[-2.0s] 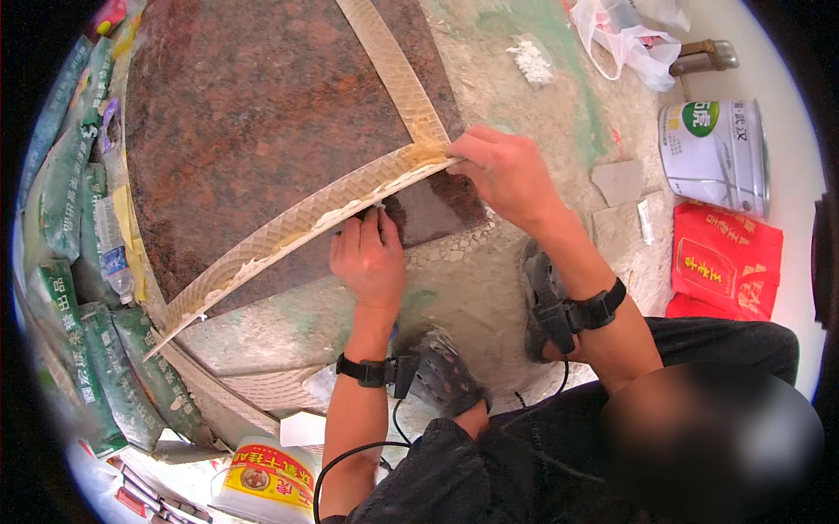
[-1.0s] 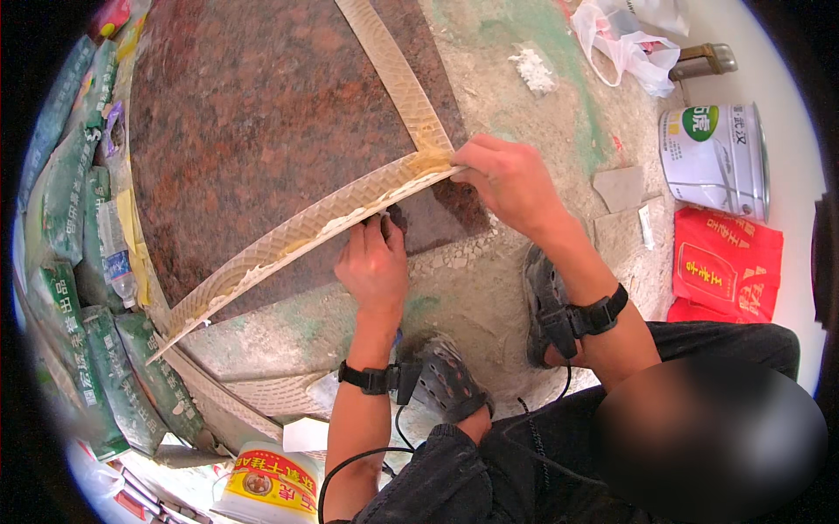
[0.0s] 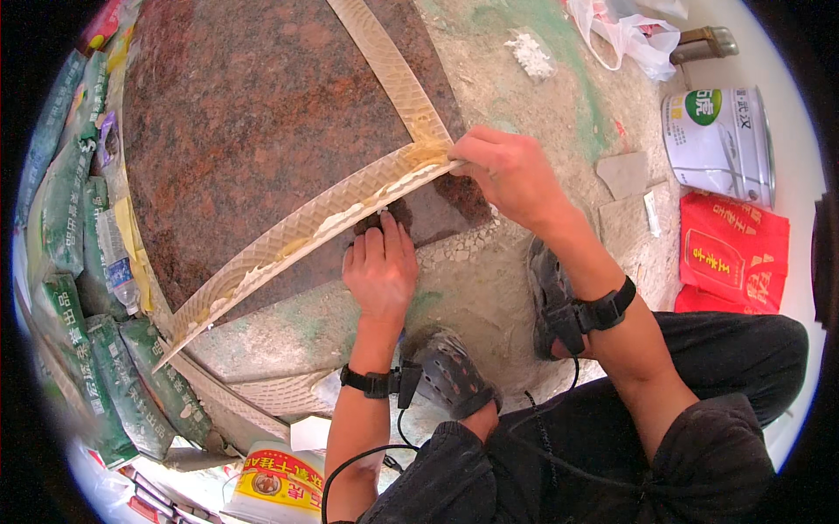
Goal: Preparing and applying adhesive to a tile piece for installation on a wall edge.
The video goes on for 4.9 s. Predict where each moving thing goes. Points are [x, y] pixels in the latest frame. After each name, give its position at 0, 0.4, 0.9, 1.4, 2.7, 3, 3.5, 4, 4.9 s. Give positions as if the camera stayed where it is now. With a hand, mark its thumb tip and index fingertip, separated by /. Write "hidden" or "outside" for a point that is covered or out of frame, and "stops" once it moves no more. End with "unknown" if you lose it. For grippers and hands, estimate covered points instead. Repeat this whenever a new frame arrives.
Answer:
long beige mitred tile strip: [299, 252] [300, 253] [296, 254] [295, 254] [304, 249] [302, 253] [300, 266] [339, 241] [307, 256]
left hand: [397, 227]/[386, 213] [398, 228]/[386, 211] [399, 231]/[389, 216] [284, 284]/[250, 238] [245, 316]/[241, 286] [222, 328]/[221, 307] [214, 336]/[211, 314] [224, 333]/[220, 313] [237, 325]/[229, 311]

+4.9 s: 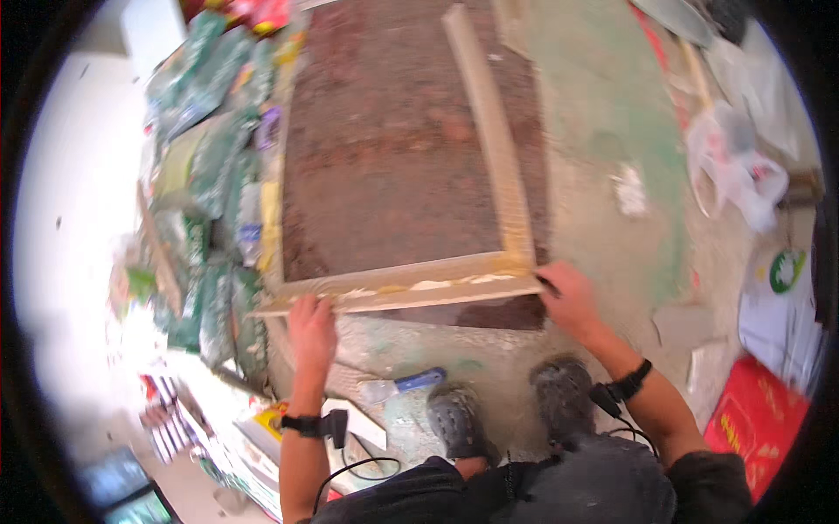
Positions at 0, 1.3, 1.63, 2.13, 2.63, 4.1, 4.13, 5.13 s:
long beige mitred tile strip: [400, 297] [392, 298] [391, 298] [390, 299] [386, 294] [420, 249] [422, 248] [399, 262]
left hand: [330, 316]/[329, 305] [285, 307]/[279, 301] [285, 306]/[277, 301] [283, 305]/[278, 300] [285, 304]/[278, 299] [282, 304]/[277, 304] [280, 306]/[277, 307] [359, 282]/[378, 275]
right hand: [541, 286]/[538, 272] [565, 278]/[559, 270] [572, 283]/[559, 269] [568, 283]/[559, 270] [568, 275]/[560, 265] [567, 255]/[571, 248] stops

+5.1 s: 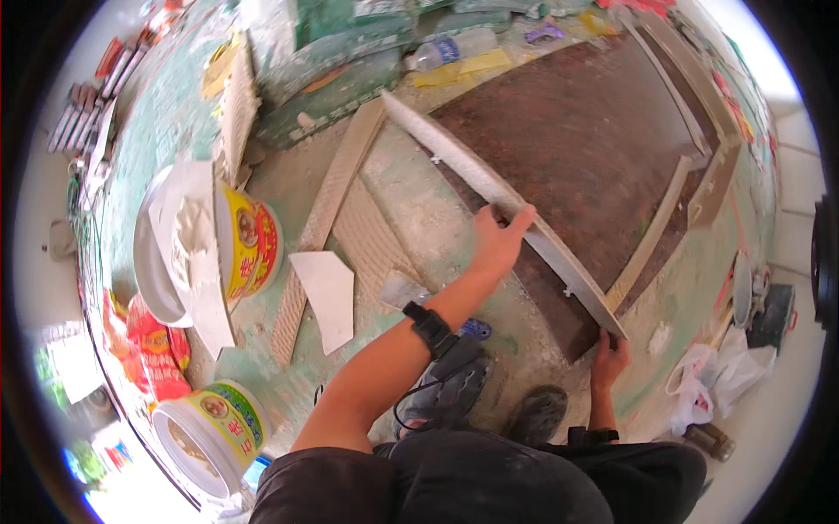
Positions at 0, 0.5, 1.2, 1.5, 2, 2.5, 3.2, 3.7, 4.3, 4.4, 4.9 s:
long beige mitred tile strip: [522, 220] [497, 226] [523, 253] [519, 251] [527, 257] [488, 247] [492, 245] [492, 243] [493, 244] [493, 241] [505, 229]
blue-handled putty knife: [461, 322] [461, 322] [461, 322] [461, 322] [461, 322] [461, 322] [461, 322] [461, 322] [461, 322] [461, 322] [432, 303]
left hand: [533, 208]/[511, 212] [631, 38]/[582, 8] [465, 187]/[450, 186] [464, 192]/[459, 187] [457, 184]/[450, 180] [464, 170]/[449, 165] [461, 173]/[452, 172] [460, 183]/[449, 179] [462, 188]/[448, 181] [462, 189]/[447, 184] [481, 190]/[467, 184]
right hand: [605, 331]/[609, 331] [593, 332]/[598, 328] [586, 348]/[593, 333] [588, 350]/[597, 335] [589, 341]/[596, 333] [600, 345]/[603, 342] [600, 349]/[602, 345] [598, 348]/[600, 345] [595, 360]/[597, 359] [563, 363]/[569, 356] [442, 340]/[440, 314]

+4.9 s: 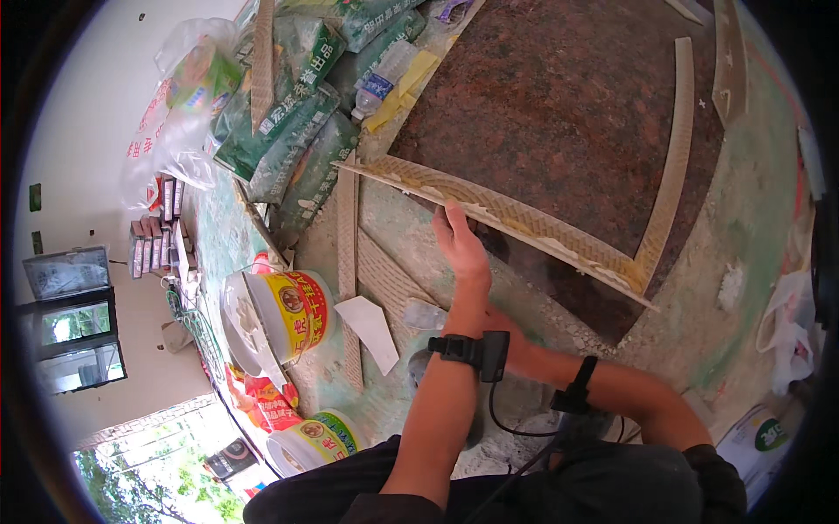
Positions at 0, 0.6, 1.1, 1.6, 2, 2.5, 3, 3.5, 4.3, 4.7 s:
long beige mitred tile strip: [496, 225] [497, 229] [498, 241] [493, 241] [479, 233] [484, 238] [486, 240] [483, 239] stops
blue-handled putty knife: [443, 318] [651, 386] hidden [604, 194] [531, 191] [545, 165] [544, 170] [522, 154] [500, 152] [506, 143]
left hand: [446, 203]/[446, 198] [440, 205]/[443, 200] [432, 211]/[429, 207] [436, 217]/[430, 217] [441, 218]/[440, 214] [439, 224]/[444, 216] [438, 224]/[448, 212] [439, 225]/[443, 216] [442, 227]/[436, 232] [442, 225]/[442, 219]
right hand: [468, 348]/[458, 325] [672, 419]/[664, 386] unknown

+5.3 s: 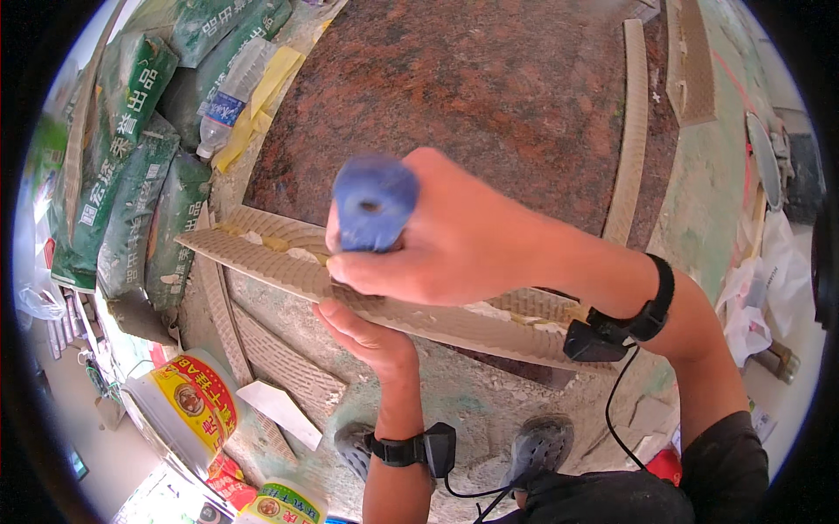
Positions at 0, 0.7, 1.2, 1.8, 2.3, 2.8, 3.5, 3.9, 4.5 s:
long beige mitred tile strip: [383, 310] [395, 312] [395, 311] [395, 309] [398, 310] stops
blue-handled putty knife: [363, 233] [530, 247] [521, 284] [516, 316] [605, 306] [608, 353] [624, 352] [635, 347] [605, 336]
left hand: [319, 309]/[328, 273] [316, 305]/[319, 276] [313, 306]/[312, 277] [311, 306]/[322, 276] [319, 297]/[315, 271] [342, 279]/[310, 274] [307, 296]/[315, 262] [307, 289]/[306, 263] [315, 288]/[308, 262]
right hand: [357, 266]/[370, 248] [519, 239]/[516, 237] [509, 307]/[503, 285] [503, 330]/[499, 317] [601, 324]/[595, 307] [603, 367]/[604, 350] [615, 369]/[617, 351] [627, 362]/[629, 345] [596, 350]/[595, 336]

